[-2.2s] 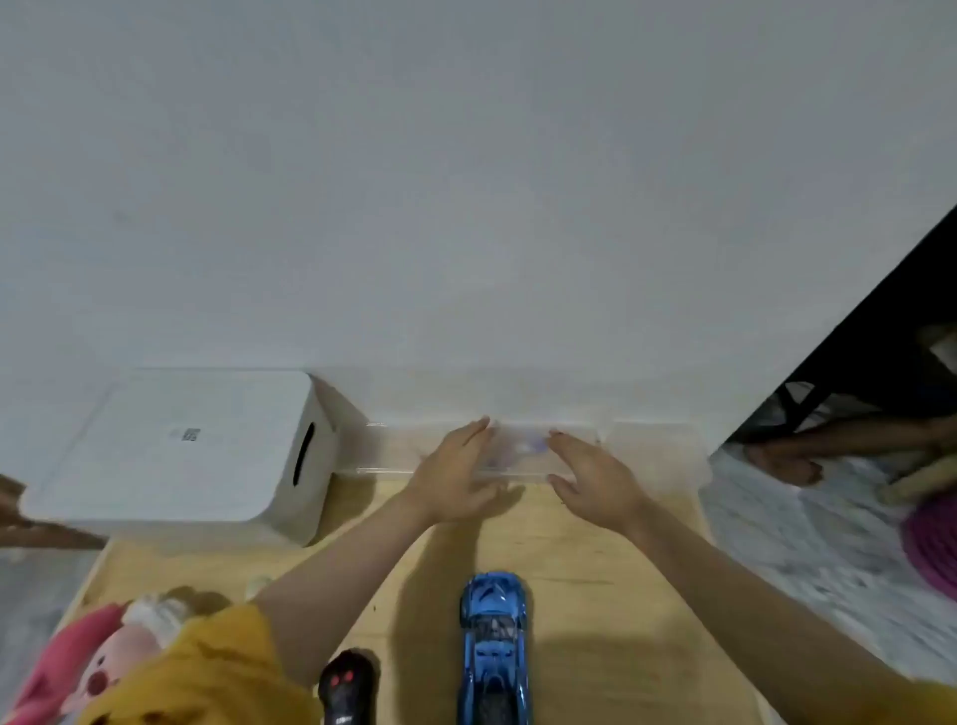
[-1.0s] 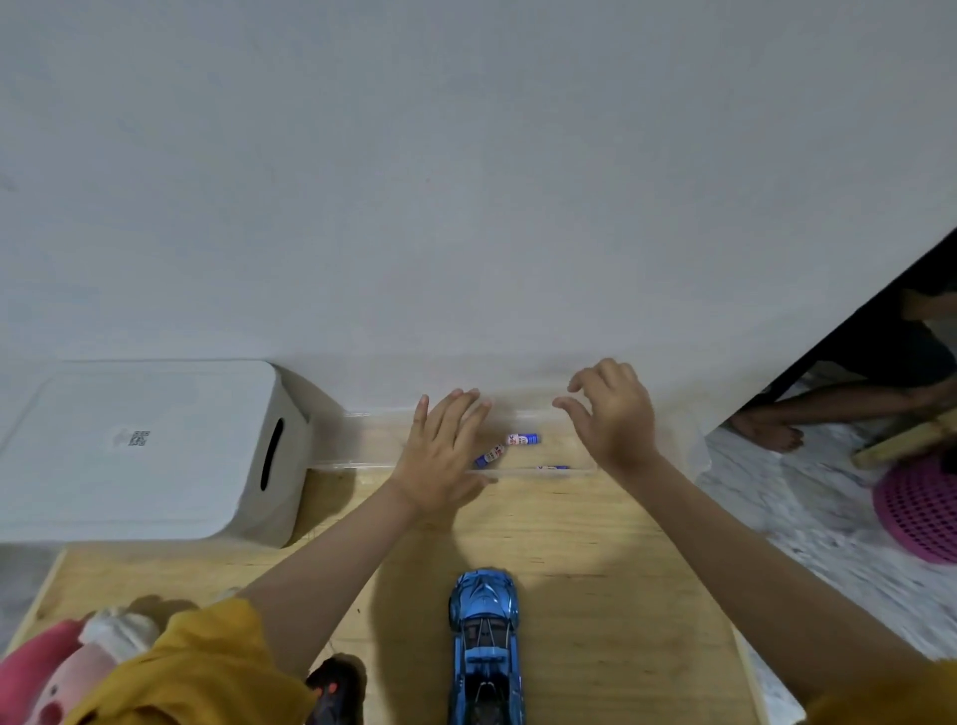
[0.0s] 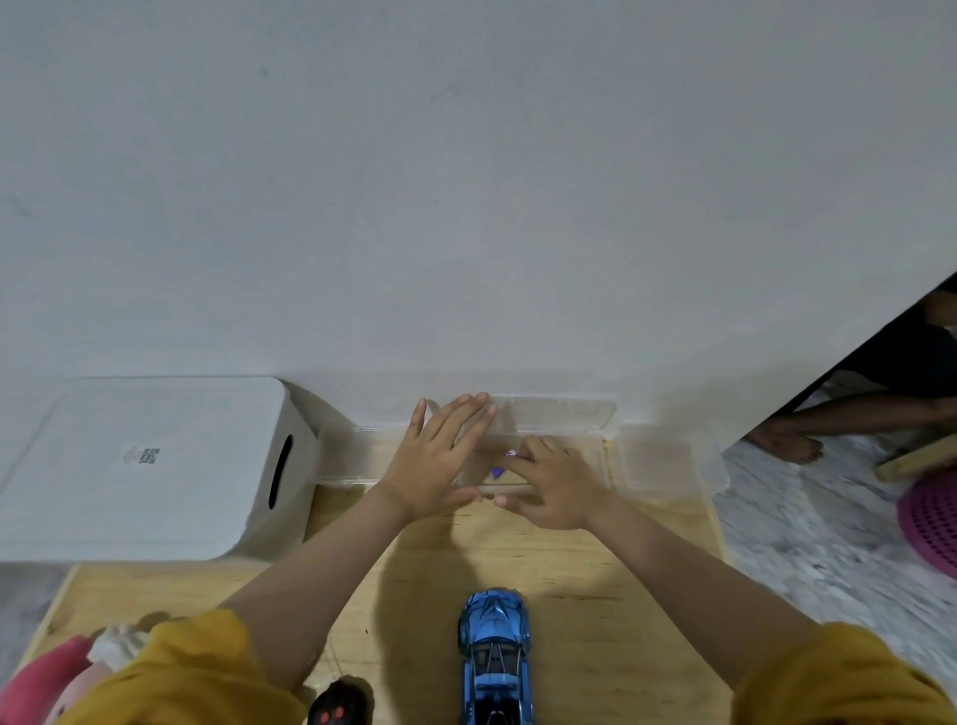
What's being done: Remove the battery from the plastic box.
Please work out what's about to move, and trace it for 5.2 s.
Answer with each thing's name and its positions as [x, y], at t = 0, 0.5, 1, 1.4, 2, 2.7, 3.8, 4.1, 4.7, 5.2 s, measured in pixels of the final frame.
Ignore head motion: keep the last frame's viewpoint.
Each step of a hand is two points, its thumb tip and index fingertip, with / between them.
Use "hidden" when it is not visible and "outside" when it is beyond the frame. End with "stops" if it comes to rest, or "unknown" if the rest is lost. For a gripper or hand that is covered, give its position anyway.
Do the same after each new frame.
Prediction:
bunch of blue and white batteries: [504, 466] [545, 479] [546, 478] [554, 470] [570, 536] [555, 540] [583, 555] stops
left hand: [482, 508]/[484, 410] [481, 509]/[484, 408] [482, 508]/[485, 409] [481, 511]/[484, 410] [481, 516]/[485, 413] [481, 515]/[483, 413] [470, 521]/[499, 474] [466, 519]/[489, 487] [394, 485]/[401, 430] [369, 492]/[370, 442]
right hand: [497, 499]/[501, 468] [511, 496]/[539, 473] [509, 500]/[545, 474] [518, 493]/[543, 465] [561, 529]/[552, 503] [541, 544]/[551, 531] [582, 528]/[542, 480] [603, 547]/[549, 489] [449, 485]/[455, 443] [425, 529]/[422, 481]

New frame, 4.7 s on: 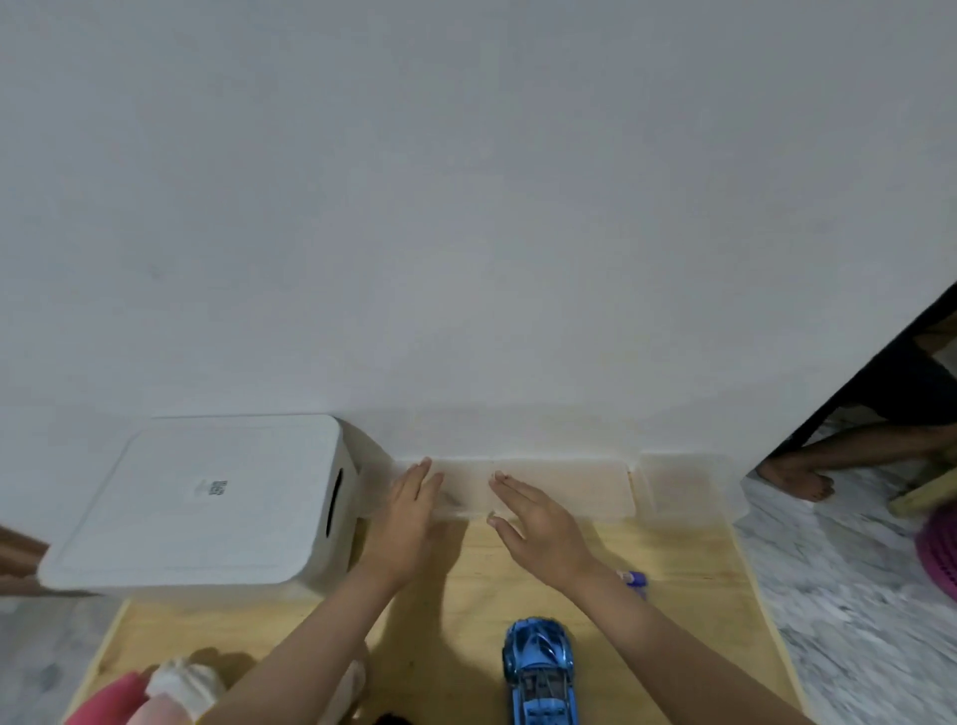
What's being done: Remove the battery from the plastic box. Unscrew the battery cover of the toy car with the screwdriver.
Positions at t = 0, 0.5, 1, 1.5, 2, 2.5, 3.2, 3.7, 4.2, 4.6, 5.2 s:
blue toy car: [541, 680] [541, 680] [541, 680] [541, 680] [541, 680] [541, 680] [541, 680] [546, 721] [545, 709] [568, 724] [579, 704]
small black screwdriver: [451, 499] [451, 499] [451, 499] [451, 499] [453, 503] [453, 498] [511, 521] [608, 616] outside [633, 699] [664, 676]
clear plastic box with lid: [441, 489] [419, 484] [419, 484] [420, 485] [420, 483] [418, 484] [421, 496] [419, 514] stops
left hand: [432, 517]/[438, 463] [405, 526]/[405, 477] [406, 512]/[409, 490] [422, 510]/[399, 454] [429, 524]/[392, 443] [433, 523]/[393, 442] [428, 527]/[387, 451] [578, 689]/[515, 598] outside/[541, 635] outside/[544, 661] outside/[535, 645]
right hand: [488, 513]/[490, 473] [461, 560]/[457, 513] [468, 511]/[468, 492] [453, 487]/[459, 456] [450, 488]/[457, 481] [461, 495]/[450, 489] [517, 534]/[513, 528] [617, 647]/[617, 635] outside outside [668, 701]/[643, 714]

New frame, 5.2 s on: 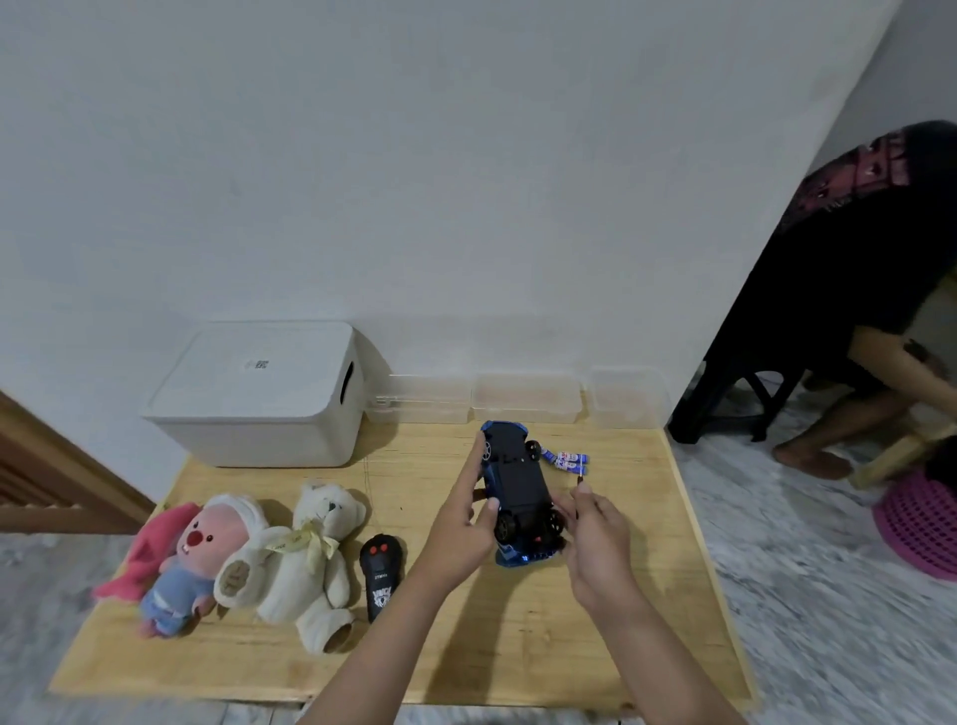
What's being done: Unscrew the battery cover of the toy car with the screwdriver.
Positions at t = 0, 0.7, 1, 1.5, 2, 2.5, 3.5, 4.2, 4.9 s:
blue toy car: [517, 492] [497, 474] [502, 451] [515, 409] [514, 397] [507, 407] [506, 409] [506, 410] [481, 456]
small black screwdriver: [580, 480] [556, 451] [555, 407] [551, 330] [545, 320] [528, 326] [513, 314] [538, 331] [578, 489]
left hand: [496, 494]/[484, 433] [509, 490]/[481, 440] [513, 464]/[478, 419] [525, 407]/[485, 362] [523, 378]/[491, 338] [516, 391]/[484, 348] [507, 394]/[477, 357] [509, 399]/[479, 358] [490, 443]/[462, 411]
right hand: [577, 483]/[559, 492] [560, 459]/[538, 467] [559, 418]/[558, 425] [564, 325]/[553, 327] [559, 318]/[558, 307] [535, 325]/[533, 302] [516, 324]/[526, 292] [551, 329]/[570, 321] [574, 490]/[573, 485]

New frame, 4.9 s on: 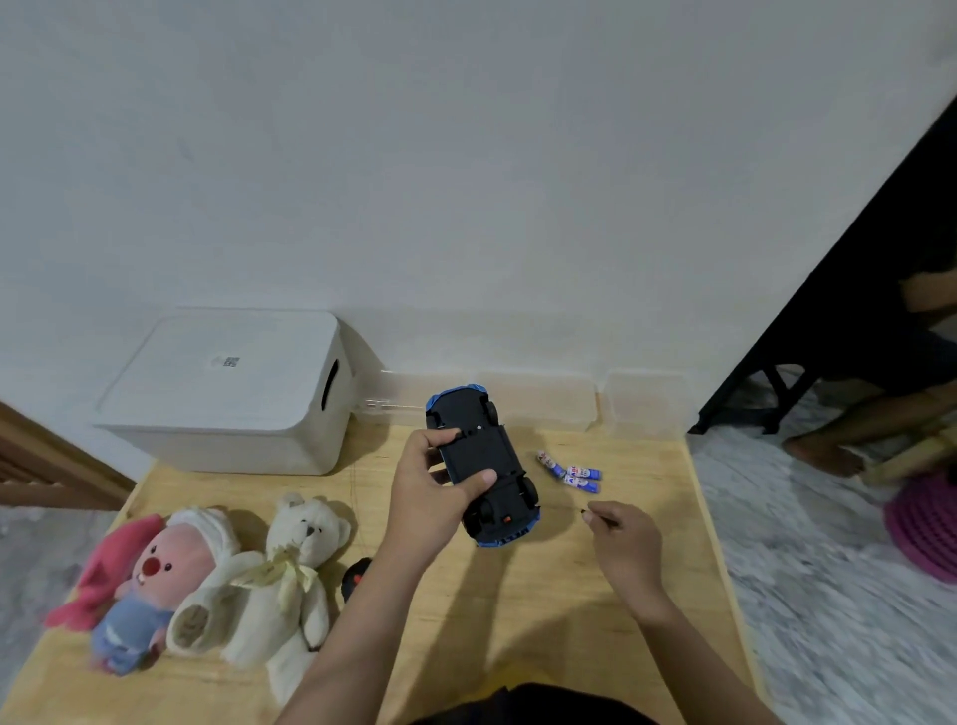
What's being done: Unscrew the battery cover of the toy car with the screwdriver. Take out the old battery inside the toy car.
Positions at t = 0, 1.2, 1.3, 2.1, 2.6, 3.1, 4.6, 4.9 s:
blue toy car: [481, 465] [492, 486] [491, 485] [495, 497] [503, 515] [516, 526] [494, 489] [490, 486]
black battery cover: [480, 456] [492, 478] [493, 479] [590, 568] [590, 588] stops
bunch of blue and white batteries: hidden hidden hidden [503, 505] [503, 505] [519, 524] [501, 496] [499, 495]
left hand: [494, 474]/[462, 435] [501, 514]/[478, 453] [500, 517]/[477, 451] [513, 545]/[485, 466] [518, 565]/[494, 464] [529, 583]/[506, 470] [523, 549]/[478, 445] [519, 548]/[474, 444]
right hand: [586, 514]/[585, 508] [505, 484]/[510, 450] [504, 485]/[513, 455] [600, 568]/[607, 567] [599, 583]/[604, 563] [535, 523]/[535, 501] [540, 492]/[519, 496] [536, 496]/[517, 490]

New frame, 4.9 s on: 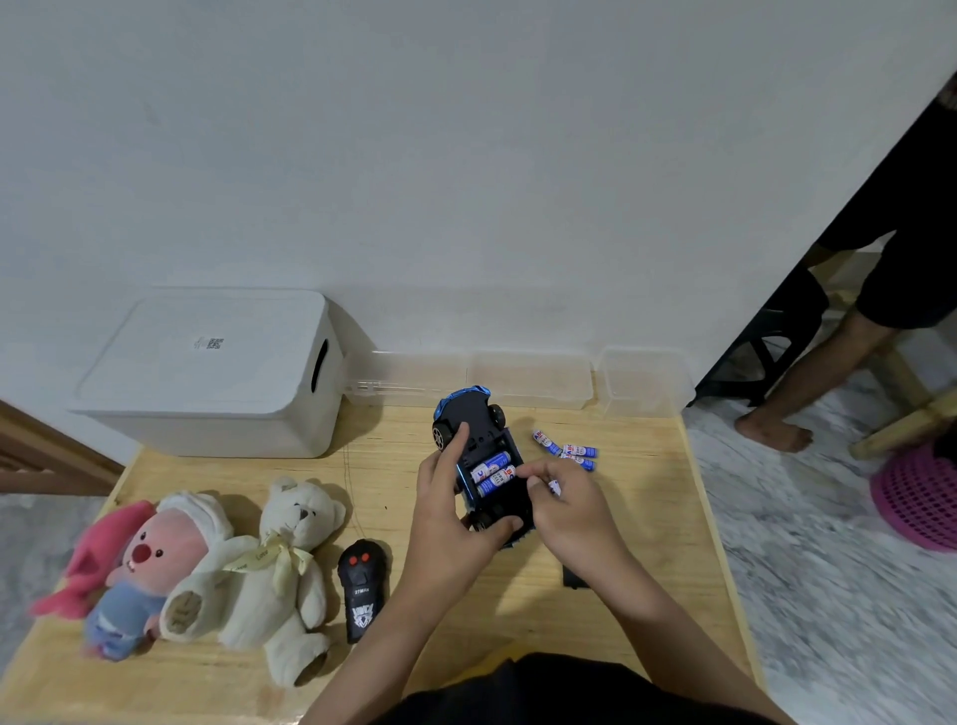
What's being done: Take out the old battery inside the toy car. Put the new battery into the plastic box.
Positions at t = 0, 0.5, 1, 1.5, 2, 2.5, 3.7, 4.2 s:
blue toy car: [486, 466] [483, 475] [498, 491] [496, 501] [491, 503] [494, 513] [503, 531] [554, 473]
bunch of blue and white batteries: [495, 475] [495, 483] [581, 483] [507, 490] [501, 491] [499, 480] [653, 500] [698, 398]
left hand: [516, 527]/[468, 424] [514, 532]/[468, 429] [524, 538]/[482, 439] [510, 538]/[500, 443] [499, 540]/[498, 446] [503, 542]/[498, 455] [509, 539]/[496, 463] [635, 411]/[621, 357]
right hand: [532, 475]/[513, 469] [509, 473]/[522, 483] [568, 441]/[552, 443] [513, 515]/[484, 481] [509, 518]/[487, 480] [491, 496]/[493, 480] [635, 435]/[639, 473] [670, 404]/[670, 368]

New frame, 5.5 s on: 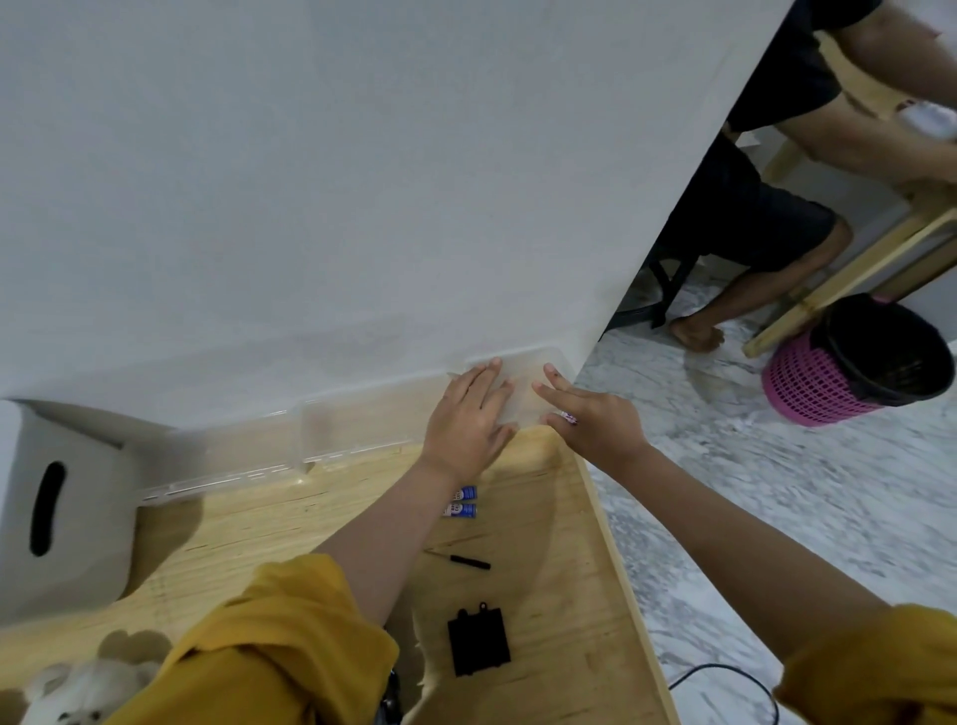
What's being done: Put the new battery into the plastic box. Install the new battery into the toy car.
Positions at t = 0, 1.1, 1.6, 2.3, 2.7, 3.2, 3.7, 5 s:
blue toy car: [393, 673] [393, 673] [393, 673] [393, 673] [393, 673] [393, 673] [393, 673] outside
bunch of blue and white batteries: [461, 502] [461, 502] [461, 502] [461, 502] [461, 502] [461, 502] [461, 502] [424, 492]
bunch of blue and white batteries: [568, 419] [600, 346] [530, 384] [526, 408] stops
small clear plastic box with lid: [517, 389] [524, 383] [513, 381] [516, 380] [516, 392] [520, 389] [518, 391] [515, 412]
left hand: [512, 429]/[503, 387] [493, 453]/[485, 365] [511, 469]/[470, 340] [515, 464]/[469, 339] [505, 437]/[487, 376] [490, 443]/[495, 409] [490, 443]/[495, 405] [385, 713]/[321, 594]
right hand: [543, 425]/[537, 389] [552, 359]/[577, 333] [497, 388]/[526, 388] [530, 366]/[533, 362] [567, 366]/[551, 346] [534, 426]/[541, 401] [534, 421]/[542, 401] [417, 505]/[422, 501]

